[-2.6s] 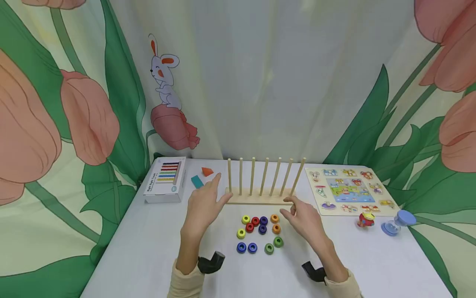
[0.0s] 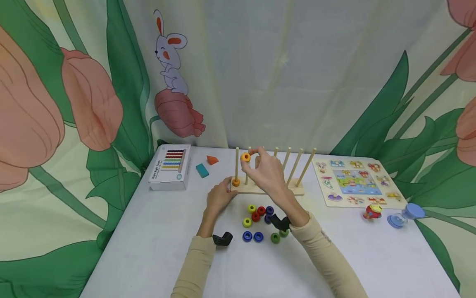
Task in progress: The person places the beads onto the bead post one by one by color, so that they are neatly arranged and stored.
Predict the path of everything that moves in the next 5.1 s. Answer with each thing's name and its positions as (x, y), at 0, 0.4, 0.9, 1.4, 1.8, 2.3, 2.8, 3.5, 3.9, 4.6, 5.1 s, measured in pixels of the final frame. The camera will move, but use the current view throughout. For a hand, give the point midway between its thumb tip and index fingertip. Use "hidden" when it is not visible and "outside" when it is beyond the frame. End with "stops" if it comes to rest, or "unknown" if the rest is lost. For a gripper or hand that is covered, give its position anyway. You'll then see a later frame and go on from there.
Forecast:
orange bead: (245, 157) (238, 149) (236, 179) stops
green bead: (284, 233) (284, 233) (284, 233) (278, 210) (256, 151) (247, 182) stops
green bead: (275, 238) (275, 238) (275, 238) (275, 238) (275, 238) (275, 238) (275, 236) (265, 184) (257, 146) (247, 179) (247, 179)
right hand: (250, 160) (240, 150) (278, 213) (279, 211) (257, 153) (255, 160) (274, 232) (267, 188) (258, 148) (261, 172) (274, 208)

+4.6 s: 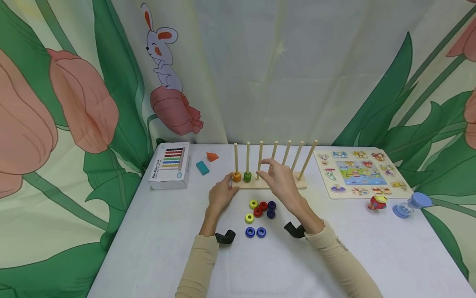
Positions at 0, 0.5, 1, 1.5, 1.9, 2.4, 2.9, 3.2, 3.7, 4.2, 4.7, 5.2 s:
dark purple bead: (271, 205) (272, 204) (271, 191) (268, 143) (260, 147) (258, 179) stops
dark purple bead: (271, 214) (271, 214) (271, 214) (271, 214) (271, 214) (271, 214) (271, 210) (266, 178) (262, 141) (258, 174) stops
red bead: (263, 206) (263, 206) (263, 206) (263, 206) (263, 206) (263, 206) (263, 206) (263, 206) (263, 206) (263, 206) (264, 205) (275, 165)
right hand: (261, 168) (275, 204) (273, 192) (272, 143) (266, 144) (270, 196) (271, 210) (268, 180) (264, 141) (265, 188) (265, 208) (277, 168)

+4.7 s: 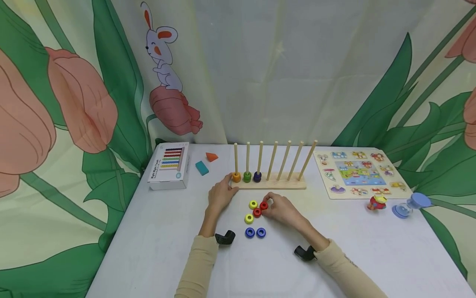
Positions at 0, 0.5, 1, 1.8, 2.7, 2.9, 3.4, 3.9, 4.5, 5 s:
red bead: (264, 205) (276, 165) (277, 142) (268, 179) stops
red bead: (257, 213) (257, 213) (257, 213) (257, 212) (281, 141) (278, 141) (268, 175) stops
yellow bead: (253, 204) (253, 204) (253, 204) (253, 204) (253, 204) (253, 204) (253, 204) (252, 203) (270, 168) (290, 141)
right hand: (265, 208) (277, 168) (280, 143) (259, 213) (282, 143) (280, 141) (272, 166) (254, 203) (272, 169) (293, 141)

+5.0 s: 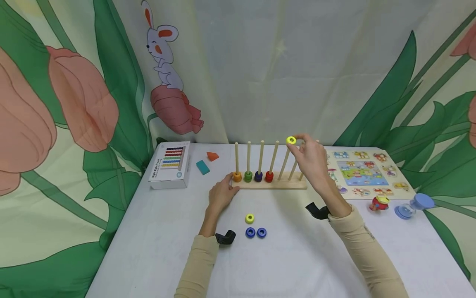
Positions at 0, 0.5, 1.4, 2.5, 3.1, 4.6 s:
yellow bead: (291, 141) (279, 179) stops
yellow bead: (250, 219) (250, 219) (260, 193) (280, 175) stops
blue bead: (261, 233) (261, 233) (261, 233) (261, 233) (260, 232) (289, 178)
right hand: (294, 140) (265, 191) (262, 194) (284, 164) (261, 233) (278, 183)

